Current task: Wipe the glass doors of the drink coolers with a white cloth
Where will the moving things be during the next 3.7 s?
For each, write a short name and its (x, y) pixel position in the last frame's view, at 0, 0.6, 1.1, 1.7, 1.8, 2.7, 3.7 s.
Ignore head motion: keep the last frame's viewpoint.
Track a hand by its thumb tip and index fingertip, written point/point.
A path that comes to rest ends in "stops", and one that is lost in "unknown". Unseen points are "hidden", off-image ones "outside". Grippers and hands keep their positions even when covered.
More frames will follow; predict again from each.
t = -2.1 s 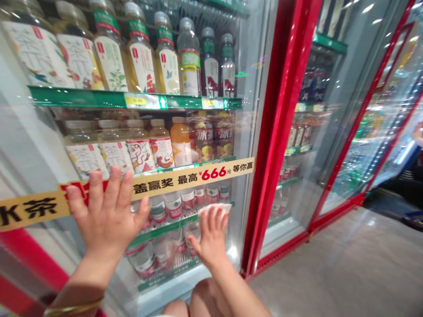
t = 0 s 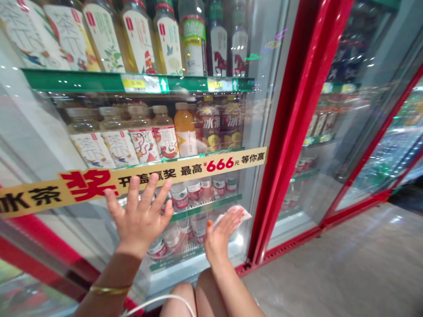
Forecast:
white cloth: (231, 220) (224, 197) (202, 167) (155, 148) (145, 206) (171, 209) (77, 106)
left hand: (169, 199)/(172, 181) (171, 199)/(172, 182) (138, 221)/(119, 208) (136, 225)/(115, 215) (137, 225)/(116, 215) (133, 225)/(113, 216) (135, 227)/(124, 211)
right hand: (210, 223)/(234, 212) (204, 219)/(202, 195) (182, 204)/(177, 175) (132, 203)/(119, 166) (140, 244)/(121, 216) (163, 241)/(143, 223) (37, 194)/(9, 139)

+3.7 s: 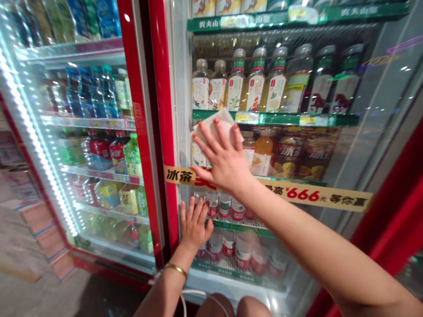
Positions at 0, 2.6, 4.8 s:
white cloth: (219, 131) (281, 226) (288, 266)
left hand: (209, 218)/(209, 203) (221, 193)/(221, 172) (217, 194)/(213, 169)
right hand: (190, 175)/(188, 144) (263, 235)/(272, 212) (255, 253)/(288, 256)

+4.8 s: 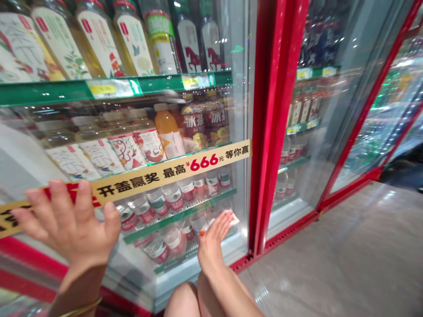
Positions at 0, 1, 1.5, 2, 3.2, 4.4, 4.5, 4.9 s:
white cloth: (222, 224) (175, 294) outside hidden (71, 156) outside (97, 102) (119, 118)
left hand: (119, 205)/(80, 181) outside/(159, 273) outside/(143, 316) unknown
right hand: (196, 231)/(221, 215) (180, 303)/(177, 259) outside (246, 282)/(235, 261) (202, 170)/(203, 147) (200, 171)/(203, 148) (200, 171)/(202, 148) (204, 173)/(205, 150)

